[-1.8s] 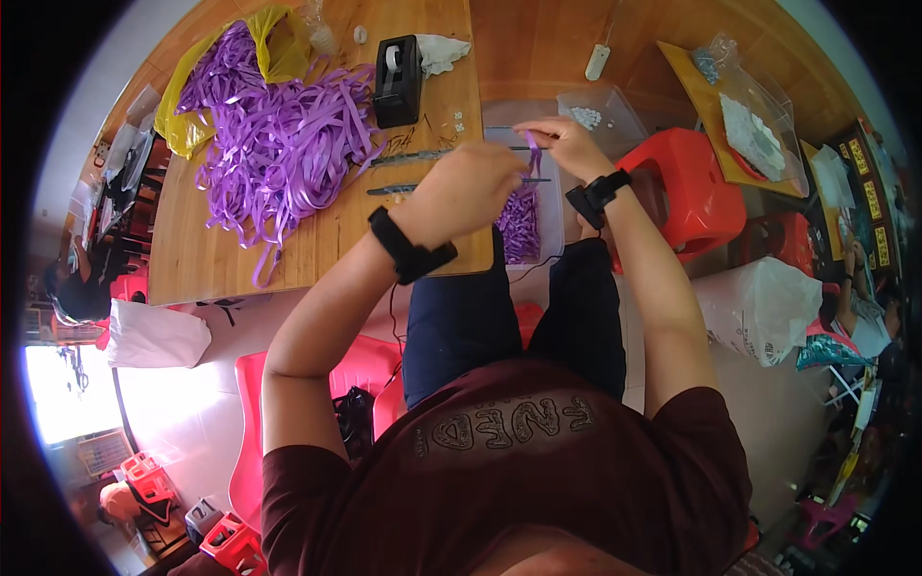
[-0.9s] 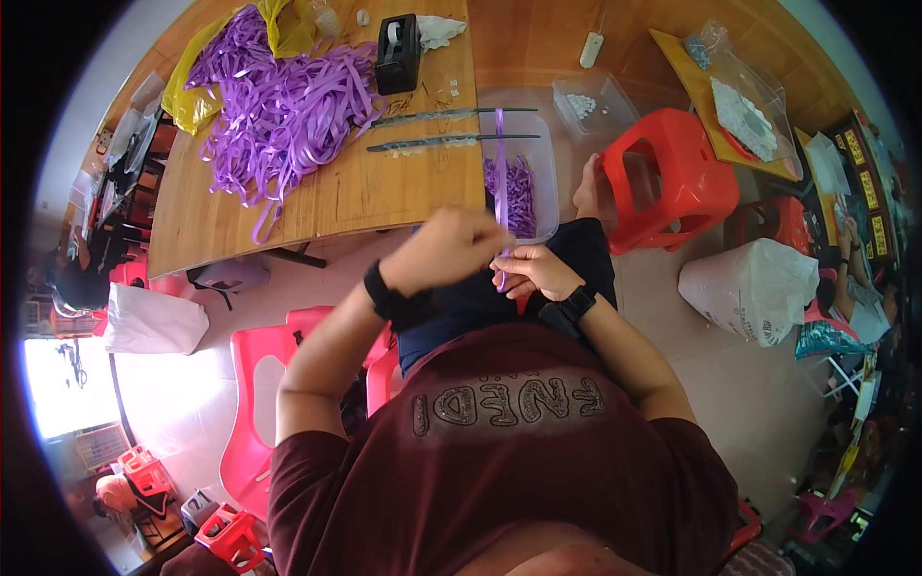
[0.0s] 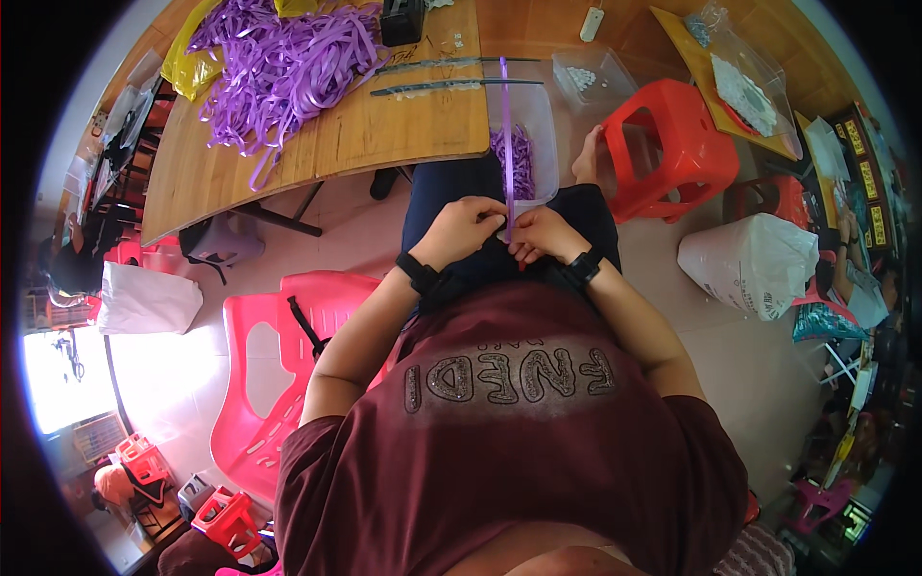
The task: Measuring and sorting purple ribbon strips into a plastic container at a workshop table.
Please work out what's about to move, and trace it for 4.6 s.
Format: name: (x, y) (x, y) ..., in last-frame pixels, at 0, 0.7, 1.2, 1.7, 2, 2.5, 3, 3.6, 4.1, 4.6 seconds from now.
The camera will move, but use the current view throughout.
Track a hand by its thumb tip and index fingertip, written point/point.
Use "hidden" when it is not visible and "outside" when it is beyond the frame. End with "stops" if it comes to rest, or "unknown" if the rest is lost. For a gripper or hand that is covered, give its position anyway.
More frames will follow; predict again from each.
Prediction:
purple ribbon strip: (509, 151) (505, 150) (509, 150) (506, 149) (508, 150) (510, 153) (510, 139) (508, 20) (504, 64) (508, 90)
left hand: (502, 217)/(501, 211) (500, 238)/(495, 236) (508, 225)/(511, 218) (513, 212)/(507, 221) (519, 215)/(513, 224) (523, 223)/(517, 232) (529, 247)/(535, 238) (453, 51)/(456, 25) (496, 53)/(495, 55) (499, 62)/(497, 66)
right hand: (505, 233)/(507, 241) (505, 199)/(510, 215) (506, 235)/(513, 248) (529, 167)/(524, 170) (503, 119)/(500, 120) (510, 102)/(502, 93) (523, 114)/(518, 113) outside (506, 49)/(499, 49) (514, 112)/(507, 111)

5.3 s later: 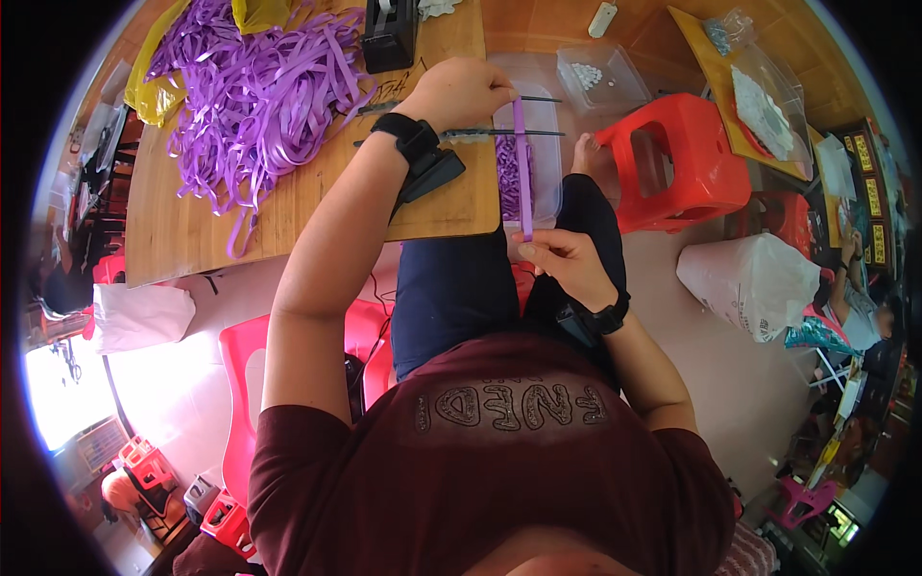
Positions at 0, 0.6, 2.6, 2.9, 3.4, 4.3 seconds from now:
purple ribbon strip: (523, 170) (523, 135) (519, 116) (518, 122) (519, 110) hidden
left hand: (512, 96)/(504, 95) (512, 87)/(503, 87) (510, 115)/(493, 129) (523, 128)/(507, 151) (523, 140)/(507, 166) (535, 135)/(526, 154)
right hand: (523, 253)/(514, 239) (549, 190)/(539, 165) (517, 142)/(510, 148) (527, 153)/(523, 164) (394, 13)/(406, 20) (395, 57)/(406, 65)

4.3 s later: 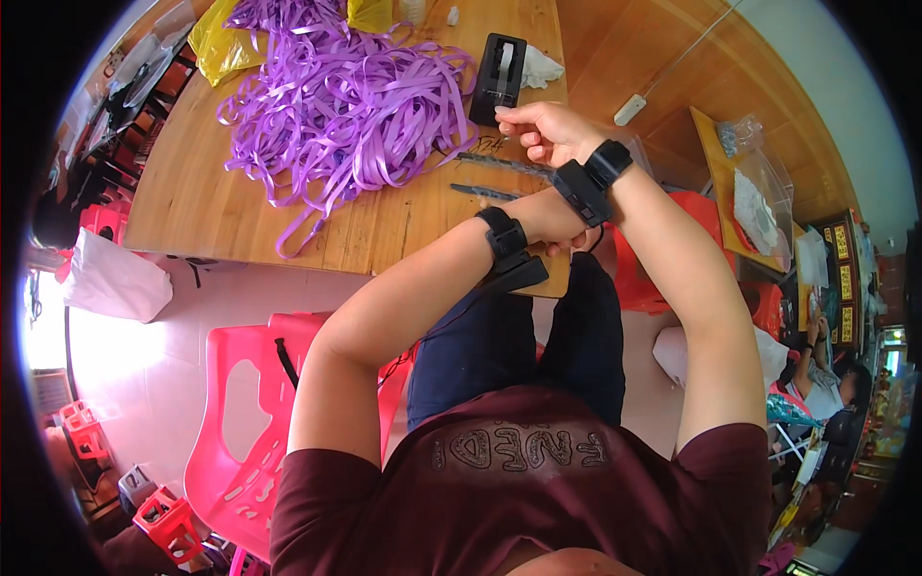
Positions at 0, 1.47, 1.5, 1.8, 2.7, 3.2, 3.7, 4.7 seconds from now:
right hand: (497, 115)/(503, 126) (598, 193)/(608, 184) (597, 194)/(603, 186) (600, 204)/(581, 201) (615, 199)/(595, 196) (581, 207)/(564, 200) (597, 198)/(578, 196) (596, 202)/(587, 202)

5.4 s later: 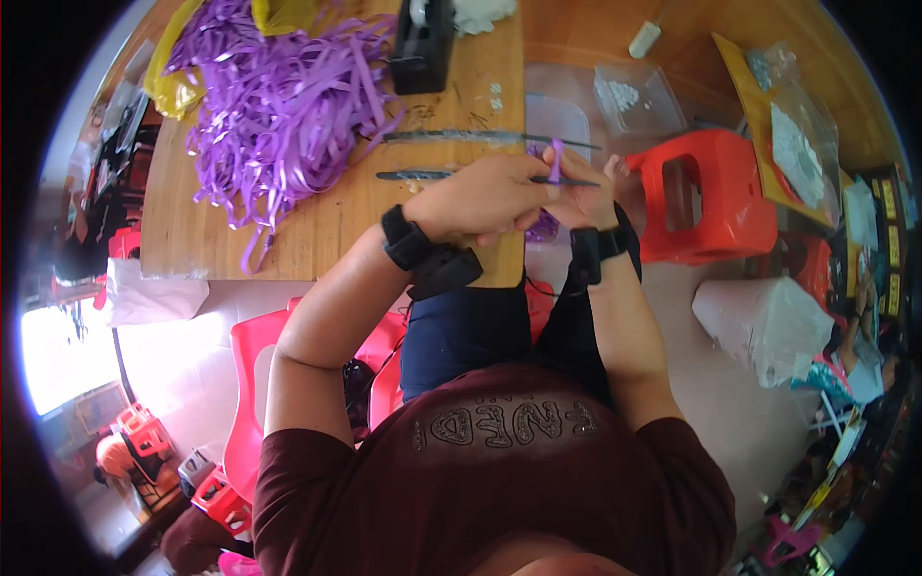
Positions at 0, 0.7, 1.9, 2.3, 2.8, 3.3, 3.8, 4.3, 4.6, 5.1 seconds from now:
purple ribbon strip: (556, 161) (615, 171) hidden hidden hidden hidden hidden hidden hidden hidden
purple ribbon strip: hidden hidden hidden (251, 6) (350, 222) (502, 197) (529, 262) (626, 238) (598, 143) (552, 172)
left hand: (555, 190)/(549, 198) (475, 227)/(482, 190) (395, 93)/(372, 101) outside (353, 105)/(385, 146) (297, 267)/(343, 292) (568, 249)/(543, 259) (607, 290)/(610, 270) (596, 267)/(603, 241) (545, 157)/(568, 134)
right hand: (569, 159)/(553, 149) (622, 169)/(617, 163) (565, 150)/(572, 143) (611, 170)/(611, 158) (586, 214)/(611, 126) (677, 190)/(668, 161) (586, 263)/(574, 210) (654, 183)/(645, 164) (607, 136)/(590, 123) (546, 181)/(536, 178)

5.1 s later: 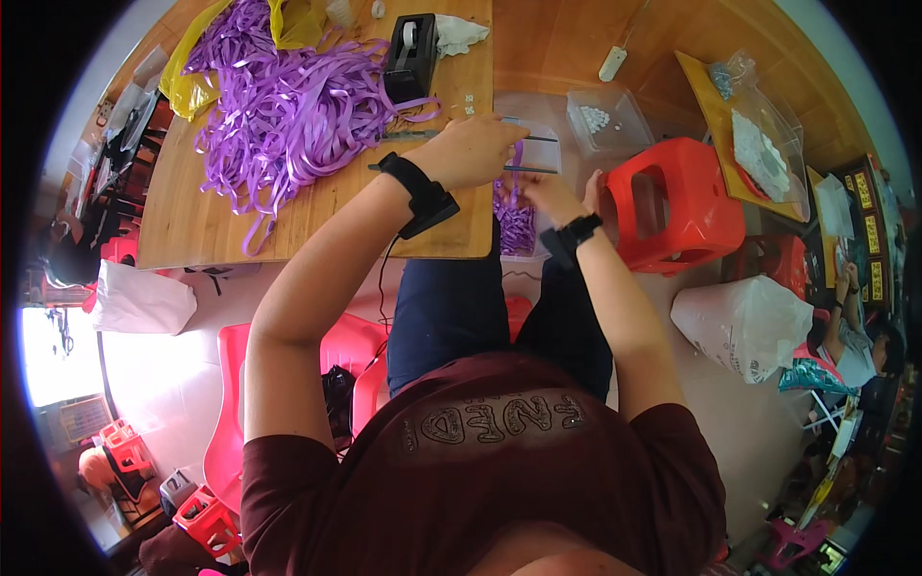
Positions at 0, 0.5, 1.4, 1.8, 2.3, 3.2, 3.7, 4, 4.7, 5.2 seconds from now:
purple ribbon strip: (516, 170) (509, 230) (514, 232) (516, 233) (516, 238) (517, 232) (516, 229) (516, 238) (513, 234) (514, 230)
left hand: (507, 152)/(526, 133) (510, 159)/(521, 138) (513, 281)/(509, 279) (514, 298)/(510, 299) (512, 304)/(513, 306) (503, 279)/(507, 277) (508, 302)/(505, 293) (512, 330)/(508, 331) (494, 334)/(493, 332) (500, 314)/(504, 305)
right hand: (512, 182)/(504, 180) (502, 295)/(505, 306) (503, 323)/(503, 329) (526, 276)/(516, 264) (523, 271)/(523, 269) (506, 314)/(510, 323) (505, 315)/(505, 322) (506, 312)/(506, 320) (507, 283)/(516, 293) (502, 312)/(511, 320)

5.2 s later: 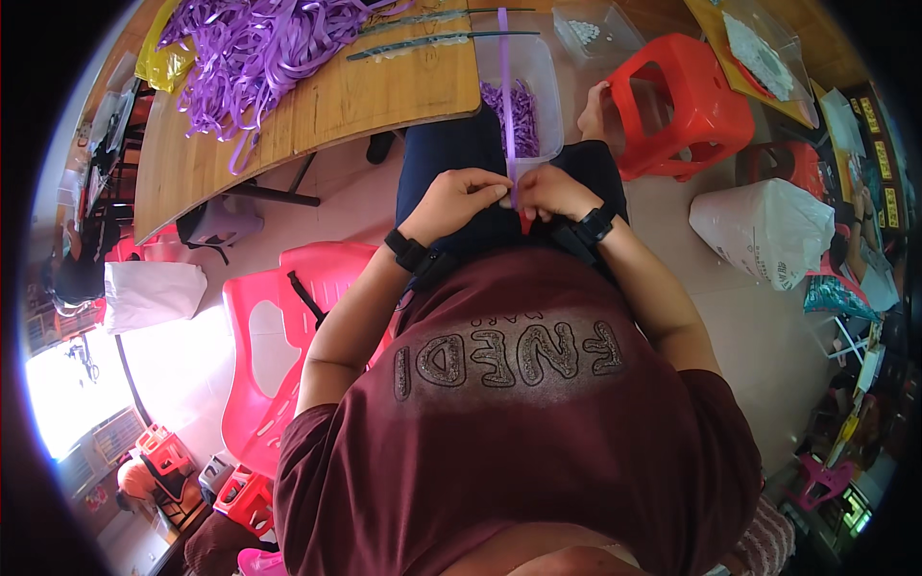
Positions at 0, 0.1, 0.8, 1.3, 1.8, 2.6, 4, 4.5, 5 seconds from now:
purple ribbon strip: (507, 107) (510, 110) (509, 109) (510, 104) (512, 117) (512, 114) (512, 108) (518, 58) outside
left hand: (505, 190)/(508, 183) (503, 184)/(506, 179) (516, 169)/(510, 173) (520, 170)/(517, 174) (526, 212)/(518, 217) (531, 223)/(523, 233) (527, 220)/(525, 238) (502, 132)/(526, 133) outside
right hand: (508, 196)/(519, 205) (508, 204)/(520, 212) (526, 122)/(526, 124) (504, 73)/(502, 84) (502, 104)/(498, 109) (499, 46)/(495, 56) (534, 122)/(521, 95) (533, 43)/(506, 29) outside

